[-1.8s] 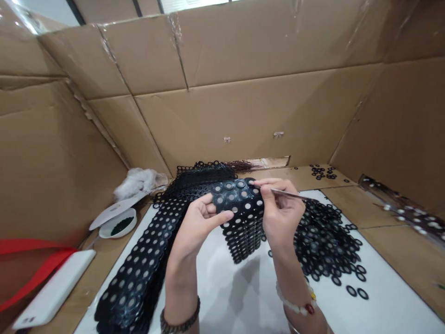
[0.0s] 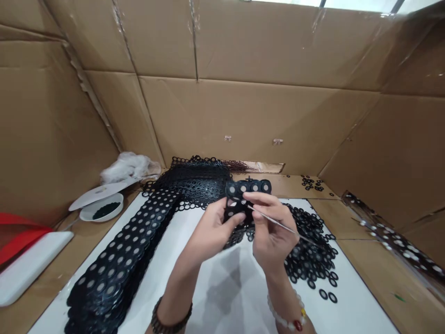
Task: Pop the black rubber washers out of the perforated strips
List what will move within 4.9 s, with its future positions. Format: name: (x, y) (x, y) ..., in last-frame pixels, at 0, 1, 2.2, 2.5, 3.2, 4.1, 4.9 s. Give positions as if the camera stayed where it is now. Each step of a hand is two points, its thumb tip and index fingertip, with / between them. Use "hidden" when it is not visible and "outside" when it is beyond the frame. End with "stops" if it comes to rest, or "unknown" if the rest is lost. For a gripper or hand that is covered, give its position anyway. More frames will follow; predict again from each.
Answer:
black perforated rubber strip: (243, 204) (230, 224) (234, 211) (230, 214) (240, 203) (226, 211) outside
metal tweezers: (276, 222) (261, 233) (262, 260) (254, 260) (245, 252) (255, 234) (303, 271)
left hand: (248, 213)/(250, 202) (239, 218)/(232, 182) (238, 231)/(237, 220) (238, 226)/(239, 212) (234, 225)/(238, 197) (232, 215)/(232, 197) (252, 290)/(247, 240)
right hand: (257, 210)/(254, 213) (246, 215)/(236, 220) (238, 227)/(233, 245) (238, 224)/(233, 242) (235, 220)/(229, 231) (240, 212)/(235, 223) (279, 257)/(274, 268)

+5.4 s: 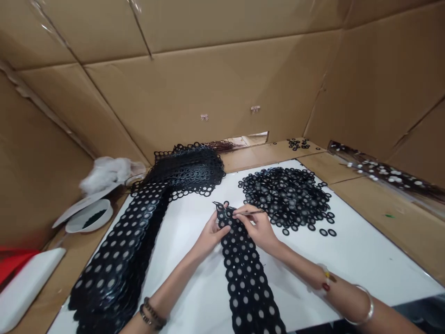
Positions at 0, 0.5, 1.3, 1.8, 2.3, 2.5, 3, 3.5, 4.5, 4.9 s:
black perforated rubber strip: (243, 262) (237, 251) (242, 266) (242, 270) (241, 273) (241, 278) (240, 274) (236, 268) (239, 271) (240, 271)
metal tweezers: (249, 212) (246, 236) (247, 240) (246, 241) (239, 248) (238, 247) (237, 236) (243, 232) (243, 249) (242, 248)
left hand: (232, 226)/(227, 204) (230, 226)/(222, 202) (236, 229)/(229, 207) (236, 231)/(230, 217) (233, 233)/(230, 216) (233, 235)/(227, 214) (231, 233)/(225, 218) (228, 231)/(220, 230) (230, 239)/(231, 218) (233, 242)/(236, 222)
right hand: (239, 216)/(235, 218) (235, 231)/(236, 237) (239, 233)/(236, 237) (235, 235)/(237, 240) (230, 237)/(230, 243) (230, 238)/(230, 243) (228, 231)/(228, 234) (230, 228)/(231, 232) (233, 241)/(233, 249) (235, 239)/(232, 247)

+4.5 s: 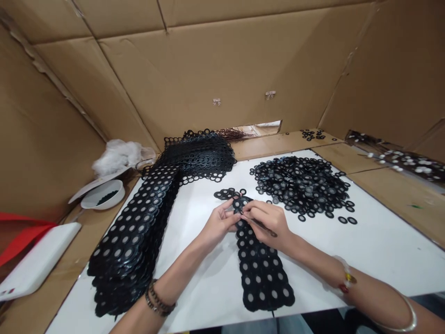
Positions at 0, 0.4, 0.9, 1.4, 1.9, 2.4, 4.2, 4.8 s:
black perforated rubber strip: (254, 245) (256, 245) (256, 238) (247, 234) (251, 235) (253, 233) (253, 231) (251, 229)
metal tweezers: (259, 225) (258, 223) (272, 196) (261, 212) (253, 214) (268, 197) (266, 207) (266, 214)
left hand: (246, 214)/(244, 196) (249, 217)/(250, 201) (248, 215)/(247, 199) (244, 206)/(236, 192) (247, 211)/(243, 191) (245, 209)/(244, 190) (245, 212)/(241, 190) (246, 213)/(237, 185)
right hand: (249, 217)/(248, 224) (250, 215)/(247, 222) (257, 195)/(262, 203) (248, 206)/(254, 215) (248, 207)/(248, 217) (257, 195)/(254, 201) (255, 203)/(257, 211) (253, 208)/(255, 216)

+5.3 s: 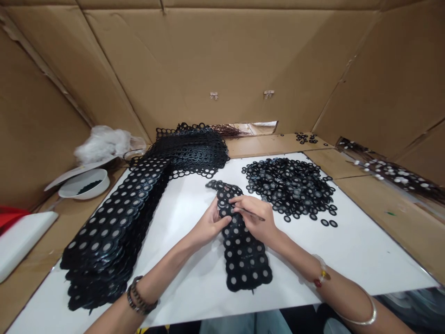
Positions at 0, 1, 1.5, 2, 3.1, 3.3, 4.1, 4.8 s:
black perforated rubber strip: (240, 232) (231, 224) (239, 225) (236, 226) (239, 224) (233, 218) (237, 224) (234, 216)
metal tweezers: (248, 212) (243, 213) (246, 201) (244, 222) (255, 207) (246, 216) (241, 226) (248, 216)
left hand: (237, 215)/(234, 190) (232, 212)/(233, 201) (236, 217)/(238, 206) (233, 215)/(235, 201) (235, 215)/(231, 196) (234, 214)/(224, 190) (238, 219)/(231, 195) (233, 214)/(226, 192)
right hand: (238, 208)/(234, 214) (234, 207)/(235, 216) (242, 201)/(237, 205) (234, 215)/(235, 224) (242, 204)/(241, 212) (235, 212)/(236, 218) (238, 213)/(231, 220) (239, 211)/(236, 220)

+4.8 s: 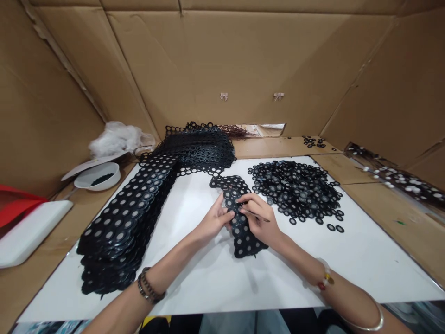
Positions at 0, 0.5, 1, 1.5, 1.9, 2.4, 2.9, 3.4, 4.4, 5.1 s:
black perforated rubber strip: (241, 213) (246, 219) (234, 209) (235, 211) (244, 211) (235, 207) (236, 207) (240, 208) (237, 206) (235, 198)
metal tweezers: (254, 214) (263, 208) (254, 215) (251, 222) (264, 200) (251, 220) (246, 226) (256, 208) (259, 203) (250, 218)
left hand: (240, 212)/(233, 191) (243, 217)/(242, 196) (231, 199)/(236, 193) (242, 215)/(239, 192) (244, 215)/(241, 193) (244, 214)/(240, 191) (244, 219)/(244, 202) unknown
right hand: (246, 210)/(243, 218) (255, 204)/(248, 209) (246, 210)/(244, 218) (245, 210)/(243, 219) (254, 200)/(249, 205) (241, 212)/(239, 218) (240, 211)/(238, 220) (251, 204)/(250, 214) (249, 200)/(246, 207) (244, 208)/(241, 215)

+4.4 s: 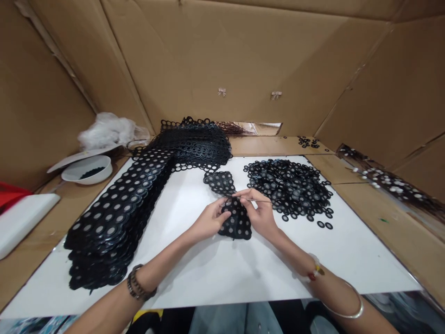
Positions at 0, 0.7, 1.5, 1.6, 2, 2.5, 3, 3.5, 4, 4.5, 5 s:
black perforated rubber strip: (232, 202) (230, 195) (226, 200) (226, 200) (226, 197) (225, 198) (225, 196) (226, 195) (226, 193) stops
metal tweezers: (253, 199) (244, 214) (257, 208) (254, 211) (249, 220) (253, 212) (248, 220) (247, 219) (253, 215) (253, 219) (242, 222)
left hand: (236, 211)/(236, 200) (237, 208)/(238, 200) (232, 201)/(235, 193) (231, 200)/(234, 191) (238, 212)/(239, 193) (239, 214)/(237, 198) (237, 211)/(238, 199) (239, 214)/(242, 203) (235, 207)/(235, 199) (236, 209)/(239, 197) (242, 213)/(243, 201)
right hand: (244, 197)/(241, 203) (239, 204)/(235, 212) (244, 203)/(244, 212) (242, 206)/(242, 214) (238, 208)/(239, 216) (241, 206)/(238, 212) (236, 213)/(236, 219) (241, 208)/(236, 215) (241, 207)/(239, 213) (240, 210)/(238, 216) (236, 209)/(233, 218)

